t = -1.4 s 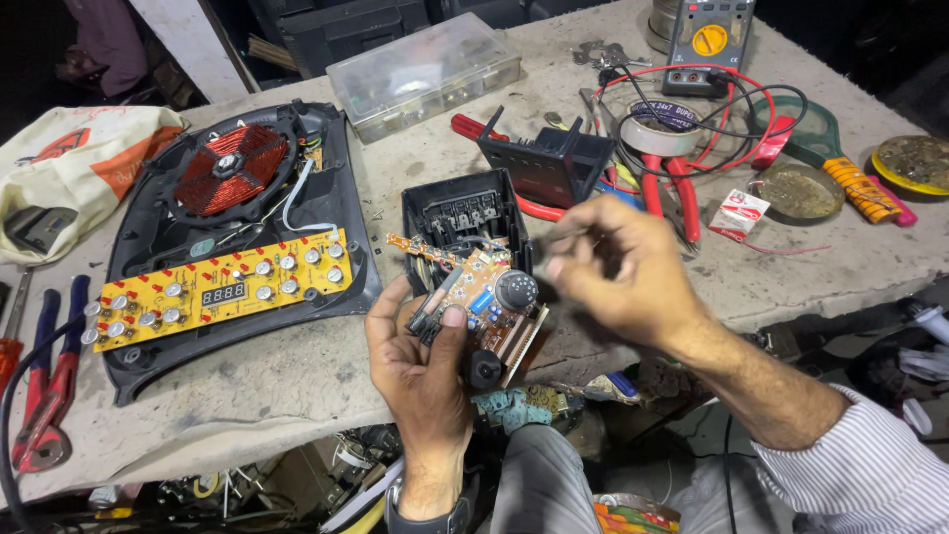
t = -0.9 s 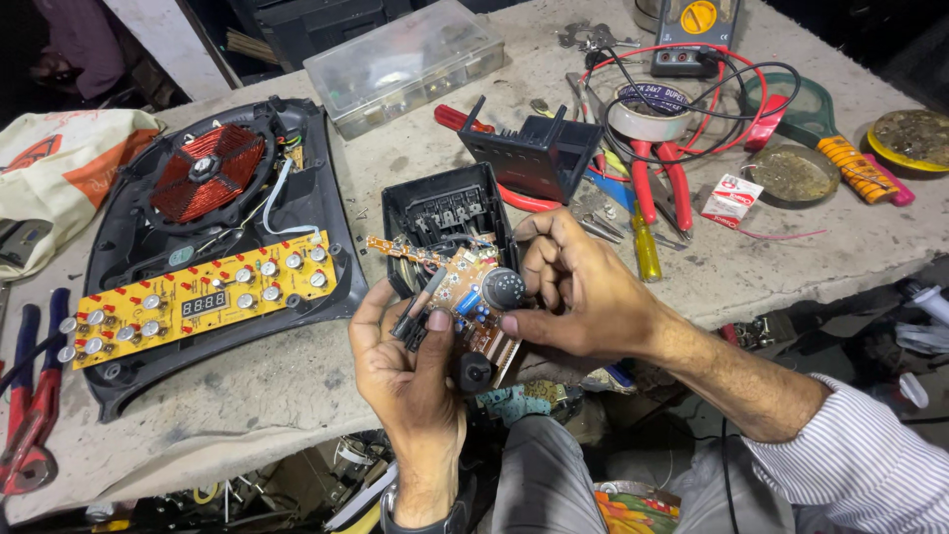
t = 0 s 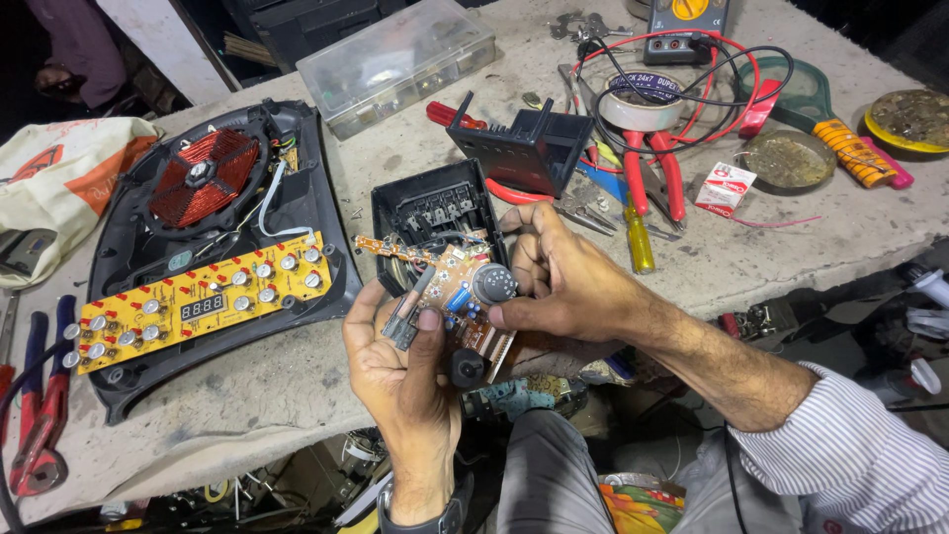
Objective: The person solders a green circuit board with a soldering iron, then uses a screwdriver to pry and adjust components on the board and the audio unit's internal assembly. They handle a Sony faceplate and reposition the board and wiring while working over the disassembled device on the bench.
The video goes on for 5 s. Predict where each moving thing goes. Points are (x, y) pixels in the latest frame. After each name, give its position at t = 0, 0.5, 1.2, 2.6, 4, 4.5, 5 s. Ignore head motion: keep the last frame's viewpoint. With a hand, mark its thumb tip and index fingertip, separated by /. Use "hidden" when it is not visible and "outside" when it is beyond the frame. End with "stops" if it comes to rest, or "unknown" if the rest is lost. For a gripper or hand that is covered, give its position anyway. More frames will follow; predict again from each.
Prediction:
left hand: (429, 313)/(382, 282) (429, 312)/(381, 282) (430, 313)/(382, 283) (432, 295)/(374, 290) (434, 294)/(378, 286) stops
right hand: (494, 320)/(504, 228) (492, 319)/(506, 225) (495, 320)/(508, 222) (494, 321)/(511, 226) (494, 322)/(508, 228) (530, 252)/(526, 192) (452, 276)/(445, 254)

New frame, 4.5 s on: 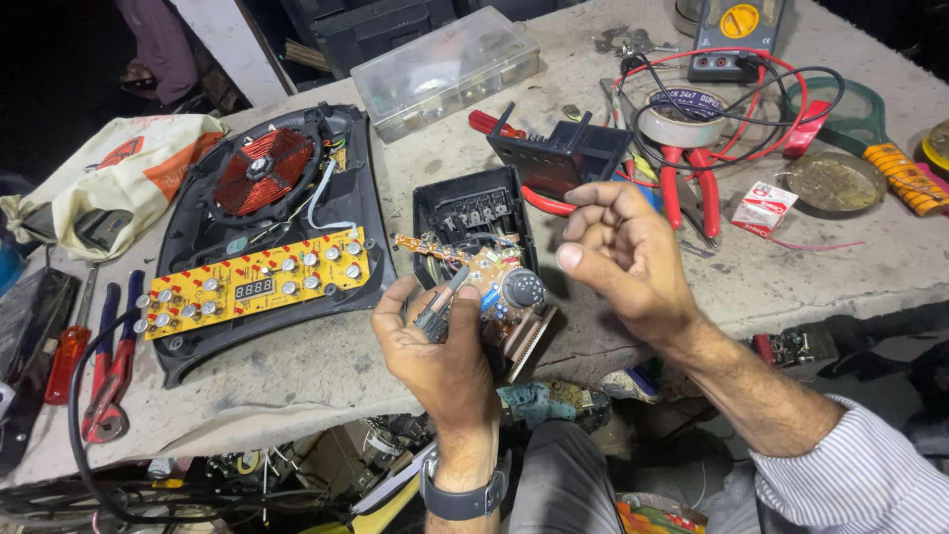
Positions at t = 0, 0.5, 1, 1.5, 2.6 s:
right hand: (559, 257)/(559, 200) (483, 275)/(478, 254) (483, 280)/(488, 260) (486, 279)/(492, 260) (487, 280)/(496, 260)

